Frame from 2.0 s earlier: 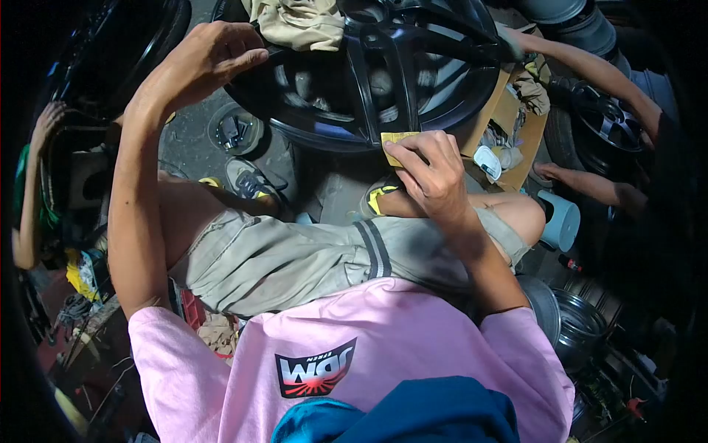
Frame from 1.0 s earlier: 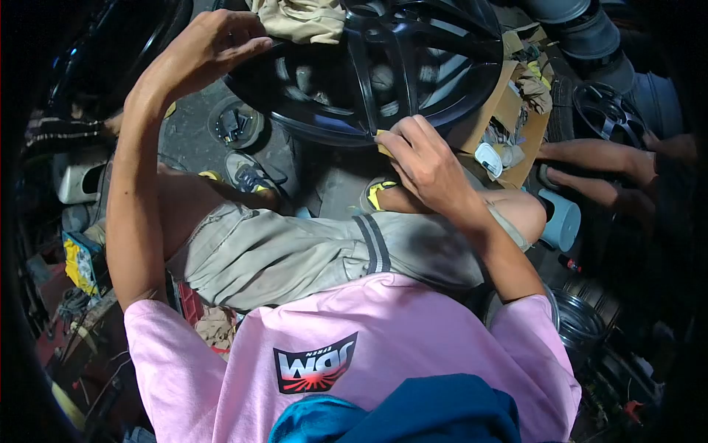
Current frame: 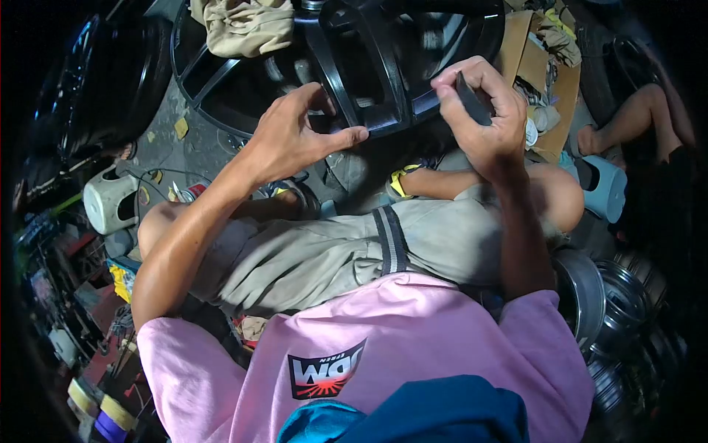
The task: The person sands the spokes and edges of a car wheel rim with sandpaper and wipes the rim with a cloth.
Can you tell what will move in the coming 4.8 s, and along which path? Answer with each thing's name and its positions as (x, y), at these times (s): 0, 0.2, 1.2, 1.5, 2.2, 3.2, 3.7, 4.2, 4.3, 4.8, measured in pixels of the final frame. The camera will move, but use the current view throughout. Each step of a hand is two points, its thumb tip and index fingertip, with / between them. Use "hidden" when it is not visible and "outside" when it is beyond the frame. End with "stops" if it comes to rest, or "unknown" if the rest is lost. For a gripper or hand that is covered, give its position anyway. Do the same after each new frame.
yellow sandpaper piece with dark side: (471, 100) (441, 110) hidden hidden hidden (372, 153) (365, 151) (368, 151) (372, 152) (364, 147)
left hand: (360, 137)/(329, 112) (360, 137)/(328, 110) (330, 147)/(325, 111) stops
right hand: (437, 93)/(459, 92) (419, 106)/(441, 97) (387, 157)/(366, 140) (385, 159)/(365, 141) (380, 158)/(367, 144) (383, 160)/(359, 139) (390, 160)/(364, 135) (395, 164)/(366, 138) (396, 164)/(370, 138) (383, 159)/(357, 136)

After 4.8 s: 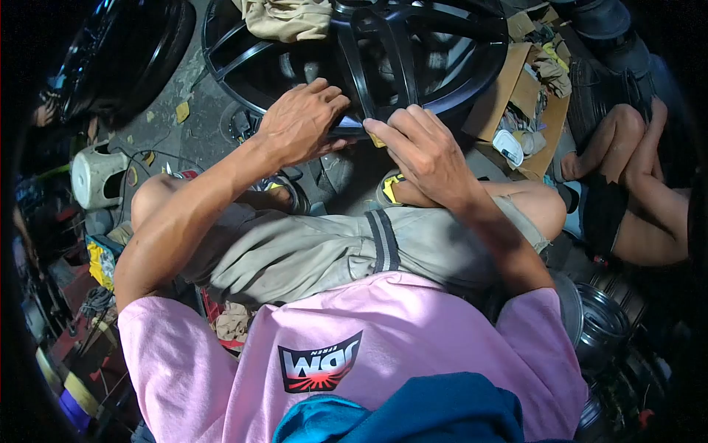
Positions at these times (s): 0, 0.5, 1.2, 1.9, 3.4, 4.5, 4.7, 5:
yellow sandpaper piece with dark side: (378, 137) (381, 146) (421, 155) (418, 133) (398, 131) (450, 139) (454, 127) (481, 131)
left hand: (338, 141)/(340, 105) (349, 145)/(341, 106) (379, 132)/(337, 99) (365, 130)/(341, 109) (305, 91)/(309, 75) (350, 116)/(357, 69) (364, 163)/(371, 99) (372, 191)/(386, 140)
right hand: (393, 151)/(374, 127) (398, 157)/(382, 129) (407, 148)/(409, 135) (407, 129)/(412, 120) (377, 127)/(396, 120) (435, 127)/(447, 125) (457, 121)/(457, 113) (488, 125)/(487, 114)

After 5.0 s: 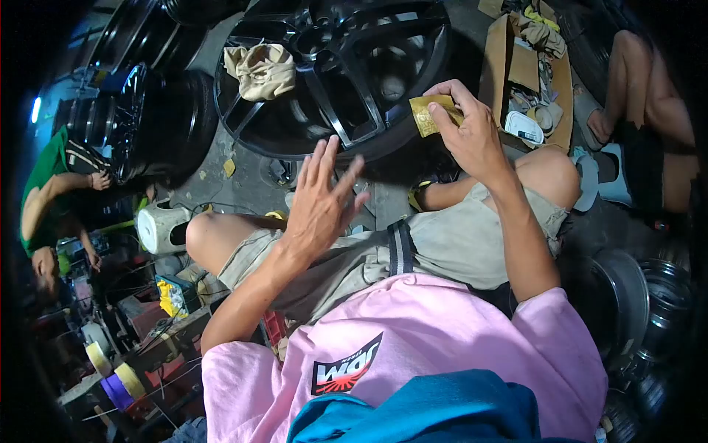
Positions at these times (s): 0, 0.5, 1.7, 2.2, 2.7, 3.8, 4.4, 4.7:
yellow sandpaper piece with dark side: (433, 113) (420, 125) (264, 160) (257, 158) (264, 157) (270, 157) (281, 164) (285, 163)
grey sanding disc with holes: hidden hidden hidden hidden hidden (295, 257) (295, 257) (317, 253)
left hand: (362, 198)/(356, 151) (377, 202)/(359, 186) (305, 243)/(303, 228) (306, 242)/(301, 229) (306, 240)/(300, 228) (286, 300)/(289, 306) (265, 264)/(268, 262) (303, 249)/(301, 252)
right hand: (434, 105)/(433, 95) (432, 110)/(418, 110) (282, 169)/(257, 162) (281, 167)/(250, 160) (280, 169)/(259, 161) (275, 164)/(263, 160) (275, 164)/(270, 159) (277, 162)/(273, 156)

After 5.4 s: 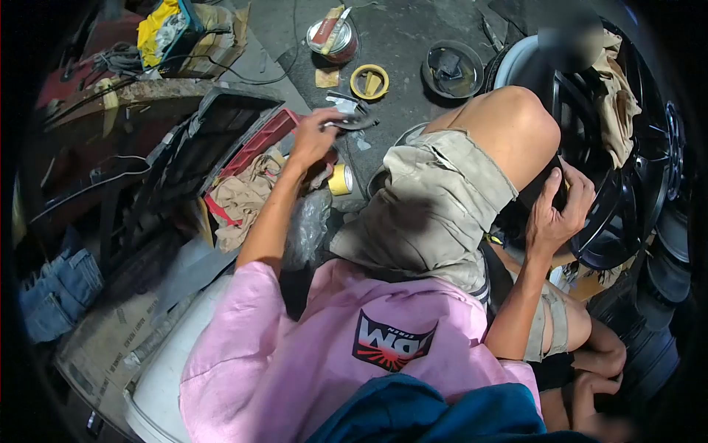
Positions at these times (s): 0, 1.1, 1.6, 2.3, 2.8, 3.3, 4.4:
yellow sandpaper piece with dark side: (562, 186) (581, 263) (595, 272) hidden hidden hidden (606, 257)
tan and white sandpaper piece: hidden hidden (281, 118) (608, 280) (612, 263) stops
grey sanding disc with holes: (353, 121) (335, 106) hidden hidden hidden hidden hidden
left hand: (331, 128)/(340, 116) (275, 155)/(265, 156) (271, 118)/(271, 126) (609, 277)/(607, 270) (609, 265)/(605, 255) (614, 264)/(609, 258) (626, 254)/(608, 250)
right hand: (559, 170)/(563, 161) (580, 254)/(590, 252) (595, 257)/(597, 266) (621, 314)/(622, 314) (597, 276)/(611, 268) (602, 269)/(611, 254) (596, 266)/(606, 266)

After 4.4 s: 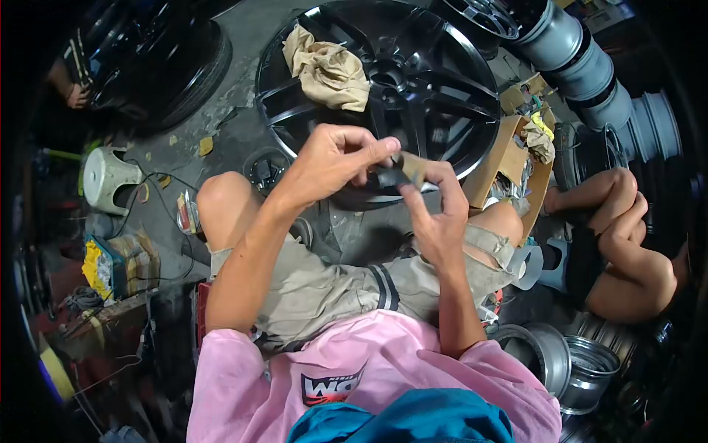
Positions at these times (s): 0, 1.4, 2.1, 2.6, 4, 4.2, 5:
tan and white sandpaper piece: (414, 168) (428, 219) (323, 185) (304, 178) stops
left hand: (393, 147)/(382, 168) (374, 161)/(387, 150) (265, 45)/(251, 54) (276, 54)/(257, 66) stops
right hand: (402, 186)/(413, 173) (413, 216)/(419, 210) (335, 200)/(317, 175) (316, 192)/(297, 168) (317, 187)/(294, 165) (310, 184)/(294, 165) (320, 190)/(294, 168)

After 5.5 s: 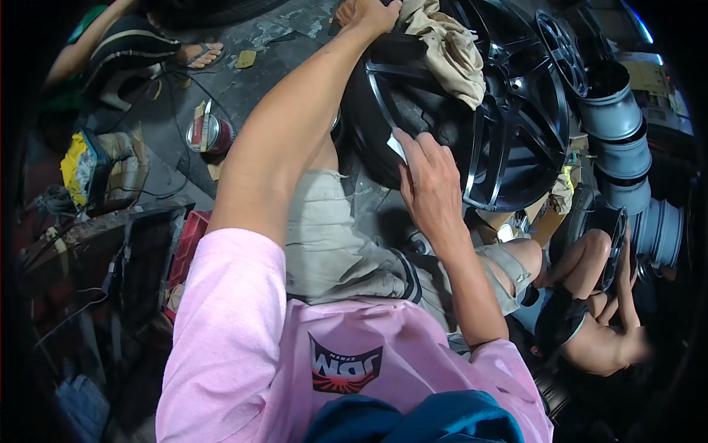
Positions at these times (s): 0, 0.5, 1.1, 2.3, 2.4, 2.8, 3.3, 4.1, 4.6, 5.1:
tan and white sandpaper piece: (396, 146) (390, 137) (392, 138) (395, 145) (390, 136) (392, 139) (421, 169) (422, 144) (413, 129) (417, 129)
left hand: (398, 2)/outside (399, 3)/outside (399, 3)/outside (399, 4)/outside (400, 4)/outside (397, 3)/outside (465, 22)/(434, 16) (381, 106)/(349, 77) (387, 51)/(368, 38) (395, 47)/(378, 34)
right hand: (401, 165)/(400, 130) (403, 156)/(399, 126) (405, 155)/(398, 126) (405, 164)/(396, 130) (401, 155)/(392, 122) (404, 161)/(396, 126) (419, 179)/(419, 155) (412, 144)/(420, 139) (398, 127)/(413, 138) (398, 124)/(415, 134)

